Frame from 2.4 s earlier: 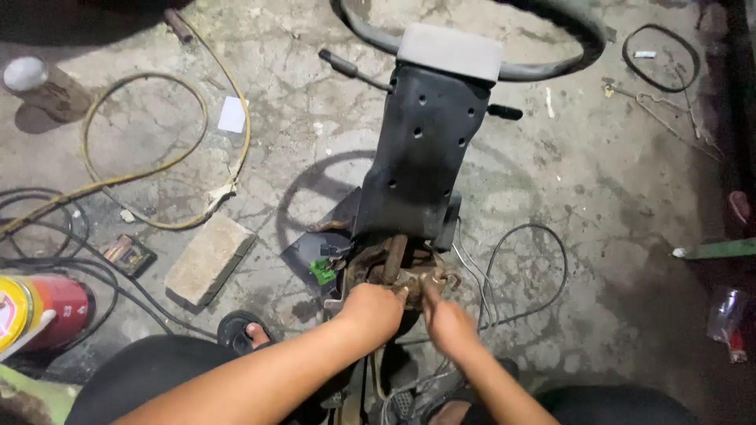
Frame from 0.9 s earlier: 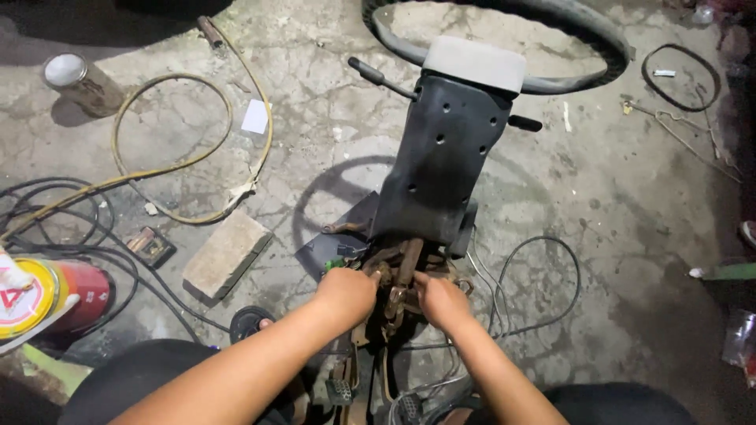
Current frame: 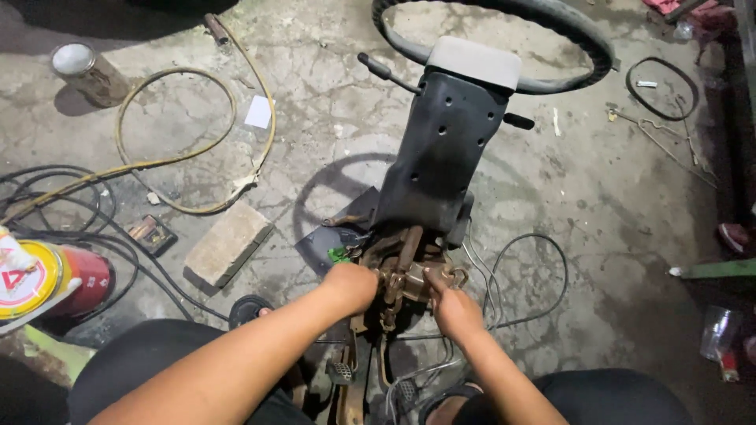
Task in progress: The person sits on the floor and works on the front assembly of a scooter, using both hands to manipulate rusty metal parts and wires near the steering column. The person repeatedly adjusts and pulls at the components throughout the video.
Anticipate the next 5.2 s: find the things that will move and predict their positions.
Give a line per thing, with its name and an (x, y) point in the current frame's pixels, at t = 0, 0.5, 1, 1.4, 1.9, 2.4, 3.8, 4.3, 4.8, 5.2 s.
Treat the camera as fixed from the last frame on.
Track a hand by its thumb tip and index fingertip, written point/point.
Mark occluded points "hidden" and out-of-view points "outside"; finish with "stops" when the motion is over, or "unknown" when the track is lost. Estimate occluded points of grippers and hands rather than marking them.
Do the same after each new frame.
reddish-brown sandpaper strip: (428, 279) (419, 291) (405, 292) (406, 293) (410, 285) (409, 282) (389, 275) (390, 278) (396, 280) (397, 280)
left hand: (362, 288)/(363, 288) (363, 291)/(356, 295) (356, 300)/(359, 301) (357, 299)/(360, 298) (365, 287)/(360, 295) (367, 285)/(362, 294) (355, 273)/(348, 279) stops
right hand: (434, 292)/(425, 277) (424, 301)/(419, 287) (402, 303)/(405, 283) (401, 298)/(409, 284) (408, 288)/(412, 278) (406, 289)/(408, 283) (395, 278)/(384, 269) (391, 284)/(386, 273) (402, 288)/(390, 278) (406, 288)/(391, 276)

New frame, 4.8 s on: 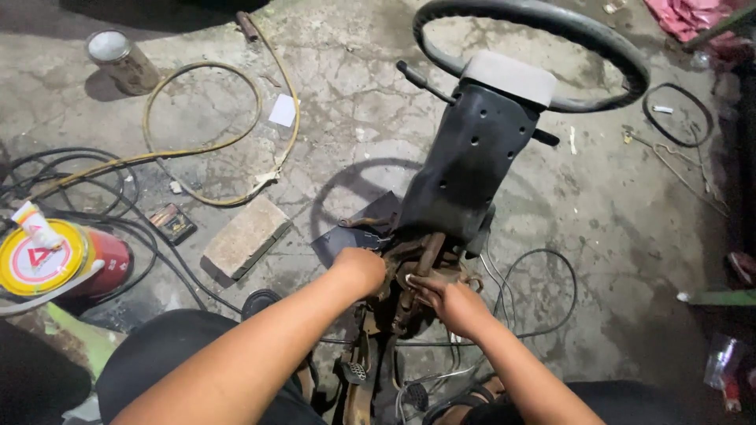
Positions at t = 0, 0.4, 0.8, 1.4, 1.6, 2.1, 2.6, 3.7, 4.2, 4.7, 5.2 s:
reddish-brown sandpaper strip: (417, 282) (418, 282) (418, 282) (422, 270) (432, 248) (428, 250) (422, 265) (438, 266) (438, 264) (433, 278) (429, 281)
left hand: (370, 271)/(364, 279) (369, 275)/(362, 280) (376, 279)/(371, 284) (377, 274)/(371, 282) (378, 269)/(373, 280) (371, 278)/(365, 291) (372, 277)/(367, 290) (376, 277)/(406, 258) (377, 279)/(382, 283) (379, 280)/(385, 285) (383, 285)/(390, 280)
right hand: (423, 290)/(410, 280) (427, 290)/(412, 278) (427, 294)/(411, 277) (444, 289)/(420, 268) (448, 275)/(428, 246) (451, 267)/(426, 246) (442, 287)/(419, 264) (439, 266)/(435, 258) (436, 262)/(430, 258) (435, 279)/(427, 282) (429, 276)/(424, 274)

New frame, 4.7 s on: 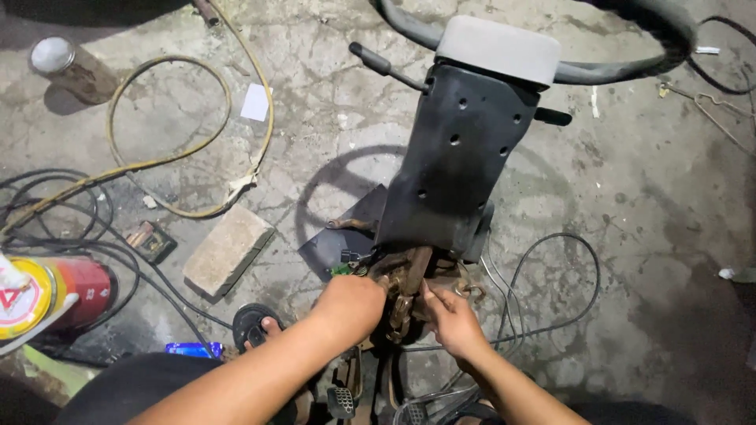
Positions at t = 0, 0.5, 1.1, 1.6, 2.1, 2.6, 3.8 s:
reddish-brown sandpaper strip: (425, 290) (422, 292) (426, 292) (401, 283) (409, 269) (408, 274) (402, 290)
right hand: (426, 293)/(418, 294) (420, 288)/(417, 282) (426, 294)/(419, 284) (405, 294)/(398, 276) (428, 301)/(406, 266) (432, 303)/(402, 277) (413, 312)/(398, 284)

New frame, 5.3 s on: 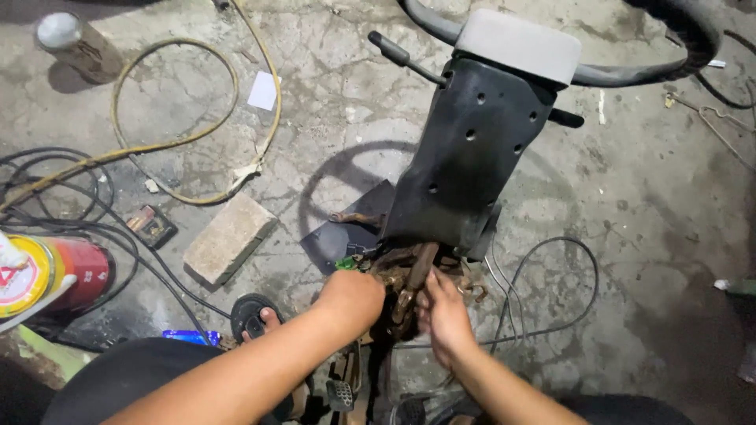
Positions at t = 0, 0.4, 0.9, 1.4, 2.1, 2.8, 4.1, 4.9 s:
reddish-brown sandpaper strip: (431, 277) (428, 293) (426, 302) (424, 303) (416, 309) (424, 284) (441, 250) (414, 281)
right hand: (431, 276)/(427, 264) (425, 293)/(429, 279) (439, 307)/(434, 313) (435, 305)/(429, 307) (440, 314)/(405, 309) (426, 297)/(436, 289) (454, 269)/(462, 271) (416, 288)/(433, 297)

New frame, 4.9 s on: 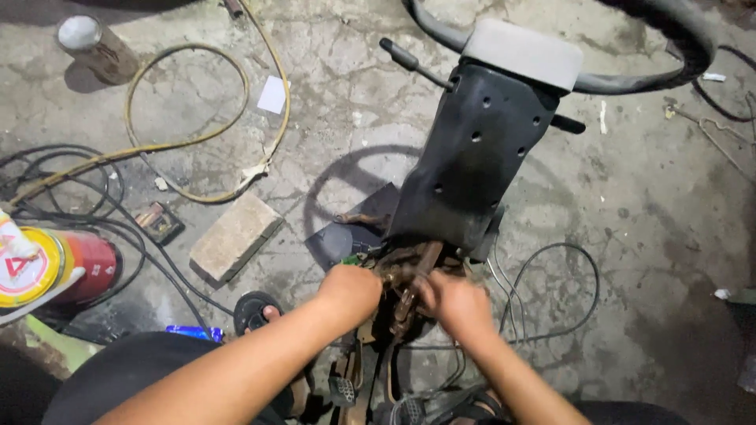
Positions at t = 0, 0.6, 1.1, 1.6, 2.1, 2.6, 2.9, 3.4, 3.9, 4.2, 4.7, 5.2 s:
reddish-brown sandpaper strip: (417, 280) (413, 282) (432, 251) (412, 274) (431, 251) (439, 252) (428, 255) (415, 274) (427, 252) (421, 276) (465, 262) (456, 253)
left hand: (363, 291)/(359, 301) (370, 282)/(366, 294) (361, 282)/(364, 275) (350, 281)/(348, 286) (355, 276)/(353, 267) (359, 278)/(356, 272) (365, 279)/(359, 277) (359, 271)/(355, 275) (371, 270)/(376, 258) (379, 272)/(382, 259) (395, 294)/(425, 285) (391, 277)/(413, 272)
right hand: (419, 286)/(436, 296) (412, 286)/(433, 303) (436, 261)/(450, 276) (420, 278)/(436, 293) (433, 261)/(440, 277) (446, 259)/(451, 267) (431, 265)/(447, 280) (412, 281)/(435, 297) (425, 269)/(439, 289) (424, 285)/(438, 297) (472, 269)/(485, 287) (461, 260)/(484, 289)

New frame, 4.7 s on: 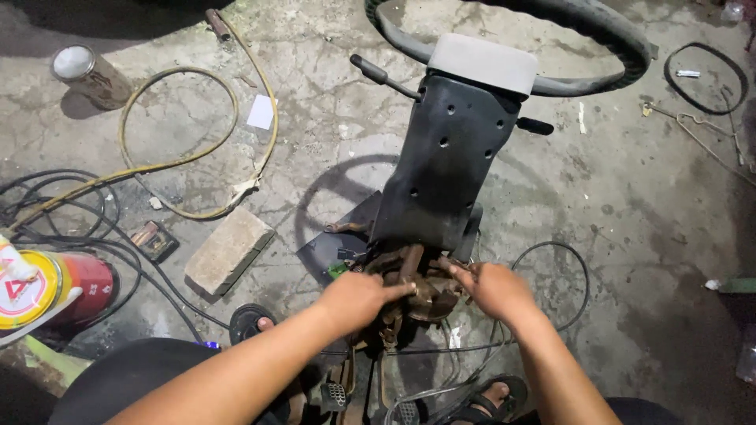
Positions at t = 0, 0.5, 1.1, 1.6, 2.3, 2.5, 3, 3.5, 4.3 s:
reddish-brown sandpaper strip: (446, 263) (436, 255) (417, 265) (413, 259) (403, 267) (408, 259) (398, 269) (406, 278) (401, 288)
left hand: (379, 299)/(409, 288) (375, 281)/(396, 276) (347, 294)/(342, 299) (354, 277)/(347, 282) (349, 276)/(346, 271) (346, 277)/(350, 269) (348, 272)/(352, 265) (344, 277)/(348, 267) (357, 285)/(355, 266)
right hand: (452, 270)/(468, 287) (441, 262)/(465, 288) (418, 272)/(429, 283) (410, 270)/(426, 285) (401, 279)/(421, 299) (408, 273)/(427, 291) (400, 277)/(422, 299) (408, 283)/(426, 294) (404, 291)/(423, 303)

